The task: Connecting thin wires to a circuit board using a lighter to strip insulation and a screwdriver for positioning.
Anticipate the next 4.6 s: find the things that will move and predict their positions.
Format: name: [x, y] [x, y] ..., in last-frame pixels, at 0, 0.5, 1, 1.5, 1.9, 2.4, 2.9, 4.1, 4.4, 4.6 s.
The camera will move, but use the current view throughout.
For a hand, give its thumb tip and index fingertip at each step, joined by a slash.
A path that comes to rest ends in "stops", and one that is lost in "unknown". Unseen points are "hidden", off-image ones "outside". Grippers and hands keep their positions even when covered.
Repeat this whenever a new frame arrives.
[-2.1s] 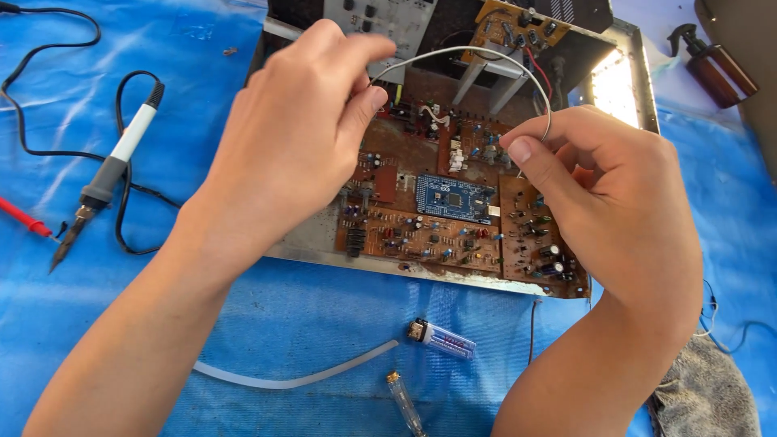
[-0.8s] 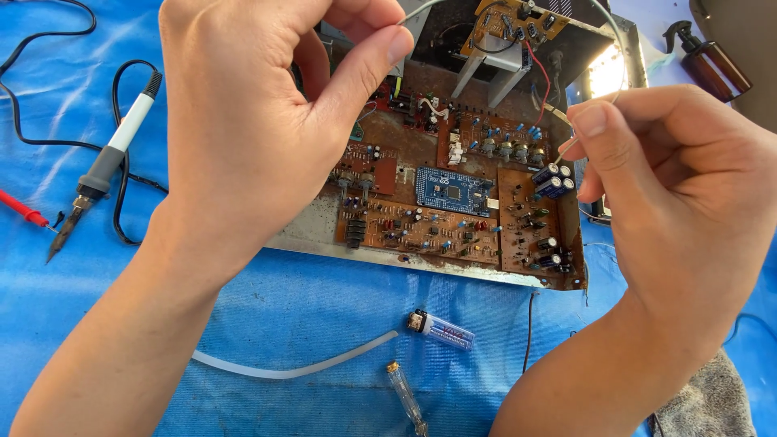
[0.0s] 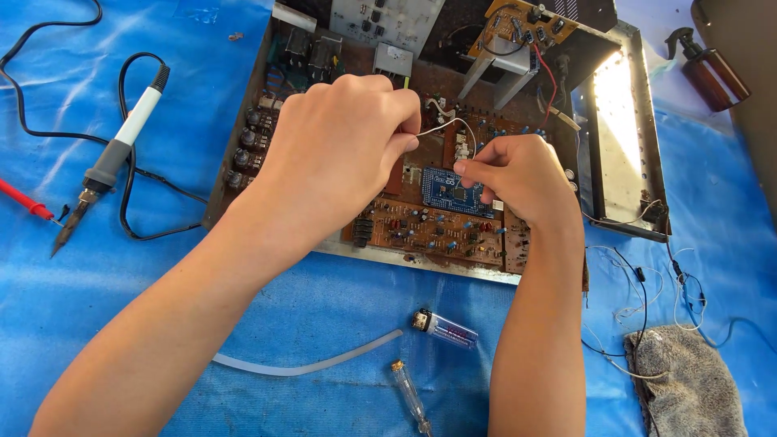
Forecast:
thin white wire: [458, 119] [458, 120] [458, 118] [456, 120] [456, 121] [453, 118] [472, 97] [496, 62] [522, 46] [516, 44]
left hand: [410, 134]/[402, 138] [414, 142]/[405, 147] [416, 145]/[406, 147] [417, 145]/[406, 149] [418, 144]/[407, 149] [418, 145]/[405, 148] [417, 133]/[404, 135] [415, 77]/[409, 89] [426, 90]/[416, 99] [433, 99]/[425, 105]
right hand: [456, 163]/[467, 183] [448, 164]/[462, 184] [455, 155]/[472, 178] [450, 156]/[466, 176] [447, 158]/[463, 176] [442, 156]/[459, 174] [463, 135]/[473, 154] [524, 112]/[523, 116] [539, 110]/[539, 119] [526, 118]/[528, 126]

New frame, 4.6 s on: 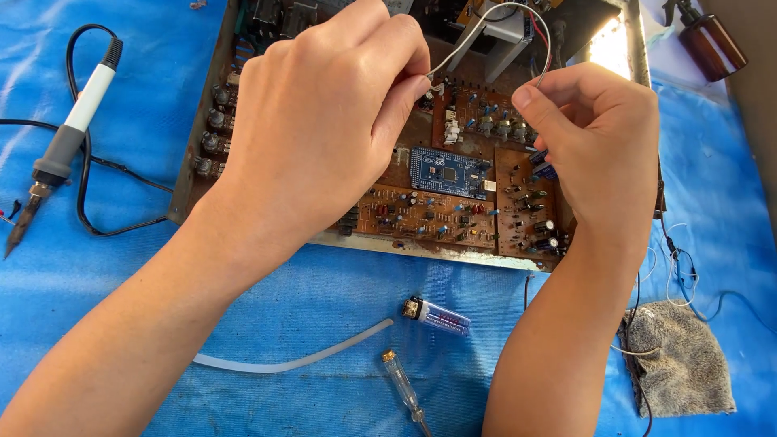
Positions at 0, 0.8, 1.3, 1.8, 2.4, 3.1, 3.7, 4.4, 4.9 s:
thin white wire: [510, 4] [508, 22] [543, 25] [491, 71] [527, 32] [742, 60] [557, 11] outside outside
left hand: [418, 70]/[408, 77] [422, 74]/[409, 77] [437, 76]/[418, 88] [422, 122]/[403, 116] [445, 90]/[430, 102] [424, 85]/[411, 98] [414, 39]/[405, 46] [392, 7]/[378, 22] [368, 34]/[368, 28]
right hand: [520, 91]/[522, 99] [523, 104]/[517, 98] [522, 135]/[533, 159] [493, 144]/[486, 171] [707, 78]/[689, 100] [601, 163]/[624, 140] [545, 91]/[561, 99] [538, 64]/[541, 56] [505, 77]/[498, 84]

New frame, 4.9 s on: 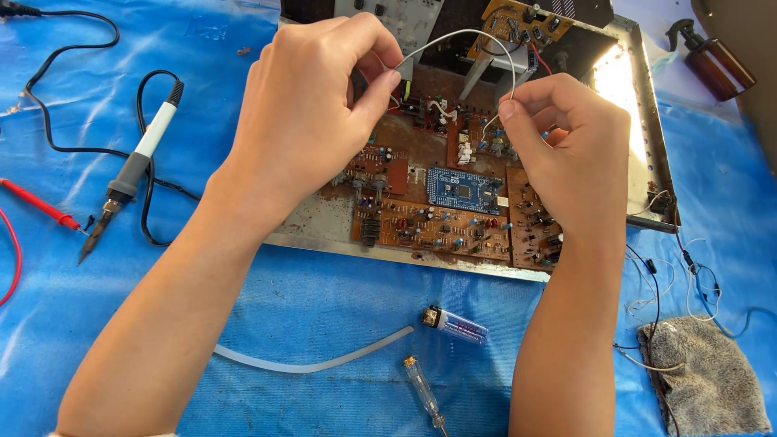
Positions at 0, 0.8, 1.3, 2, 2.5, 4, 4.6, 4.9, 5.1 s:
thin white wire: [470, 32] [499, 20] [506, 8] [482, 12] [487, 13] [443, 60] [401, 49] [400, 52] [420, 40]
left hand: [392, 75]/[393, 71] [401, 69]/[402, 71] [420, 75]/[419, 79] [425, 78]/[420, 90] [427, 80]/[423, 85] [382, 88]/[385, 92] [332, 36]/[333, 39] [339, 36]/[338, 42] [348, 46]/[350, 44]
right hand: [511, 106]/[505, 112] [548, 98]/[550, 104] [538, 99]/[549, 102] [542, 93]/[540, 95] [531, 95]/[542, 112] [472, 114]/[463, 112] [455, 115]/[448, 120] [421, 150]/[423, 150] [433, 141]/[433, 143]

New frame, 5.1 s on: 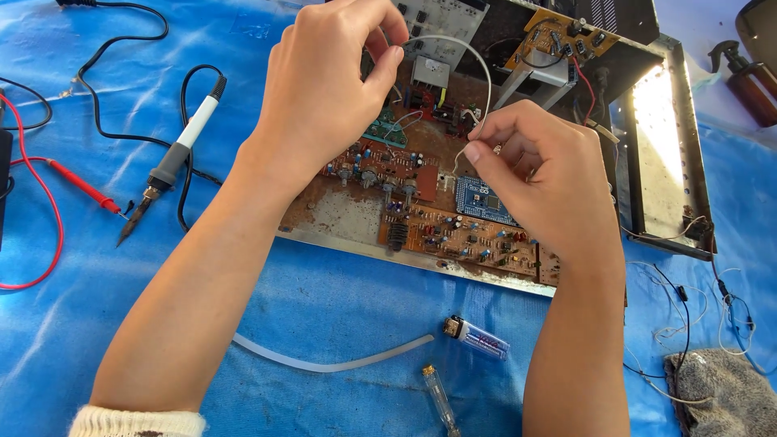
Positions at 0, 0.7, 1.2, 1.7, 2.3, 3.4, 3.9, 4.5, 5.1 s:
thin white wire: [470, 47] [470, 56] [455, 128] [433, 136] [433, 132] [423, 127] [425, 125] stops
left hand: [395, 49]/[398, 48] [390, 65]/[398, 62] [388, 121]/[395, 127] [380, 129]/[385, 128] [382, 124]/[383, 122] [375, 122]/[377, 118] [374, 122]/[378, 119] [378, 125]/[380, 118] [381, 125]/[380, 117]
right hand: [472, 148]/[473, 151] [453, 155]/[447, 164] [451, 203]/[445, 206] [440, 203]/[430, 207] [444, 199]/[435, 206] [423, 193]/[421, 199] [424, 191]/[424, 197] [422, 195]/[422, 201] [426, 187]/[424, 196]

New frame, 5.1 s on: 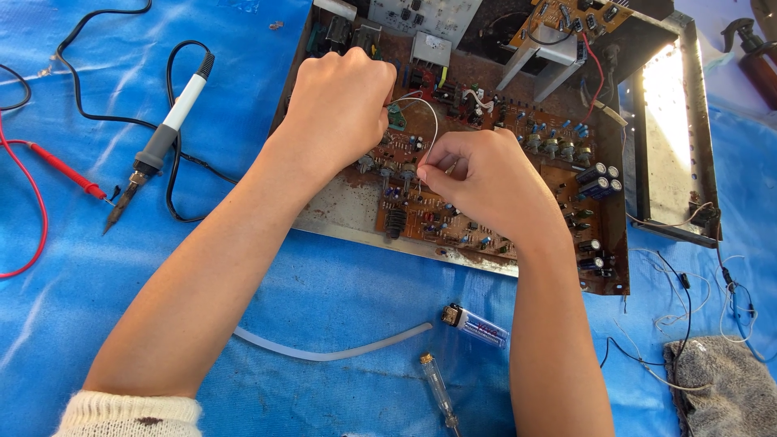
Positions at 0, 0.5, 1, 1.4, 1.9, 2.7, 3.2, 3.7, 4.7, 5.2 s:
thin white wire: [429, 104] [423, 109] [431, 108] [428, 116] [438, 126] [432, 115] [430, 116] [419, 96] [390, 128] [376, 121]
left hand: [378, 105]/[376, 96] [379, 103]/[378, 97] [377, 100]/[379, 98] [384, 107]/[387, 102] [413, 126]/[420, 112] [400, 108]/[408, 119] [413, 114]/[419, 111] [419, 91]/[422, 53] [345, 105]/[359, 98] [348, 105]/[348, 108]
right hand: [424, 170]/[423, 180] [419, 166]/[425, 174] [420, 167]/[427, 175] [438, 123]/[446, 96] [450, 124]/[440, 120] [456, 122]/[436, 117] [445, 120]/[439, 126] [433, 98]/[424, 100] [406, 118]/[394, 115] [394, 123]/[385, 120]

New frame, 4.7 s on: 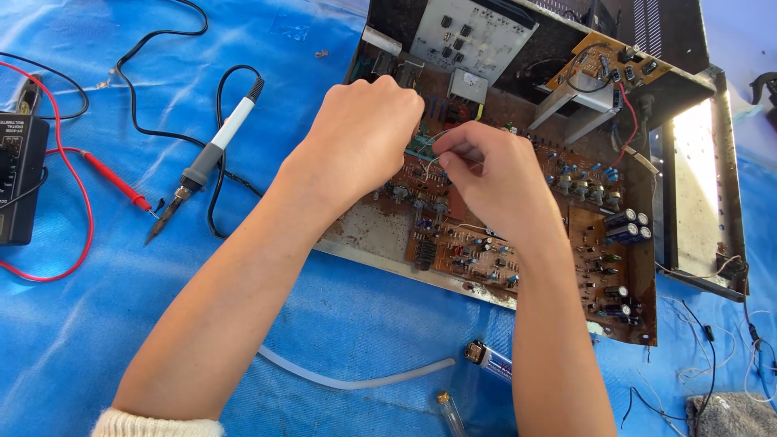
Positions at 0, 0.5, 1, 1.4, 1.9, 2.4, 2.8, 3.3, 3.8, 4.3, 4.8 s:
thin white wire: [430, 163] [416, 155] [420, 151] hidden hidden hidden [420, 158] [429, 159] [420, 156] stops
left hand: [386, 137]/[401, 131] [389, 137]/[390, 141] [385, 137]/[390, 142] [389, 136]/[394, 145] [394, 135]/[395, 147] [389, 132]/[389, 147] [380, 132]/[389, 145] [382, 137]/[391, 147] stops
right hand: [449, 156]/[436, 152] [434, 159]/[425, 156] [436, 146]/[432, 144] [428, 152]/[422, 152] [426, 147]/[423, 150] [429, 143]/[426, 146] [436, 156]/[431, 156] [452, 161]/[448, 160] [436, 160]/[432, 159] stops

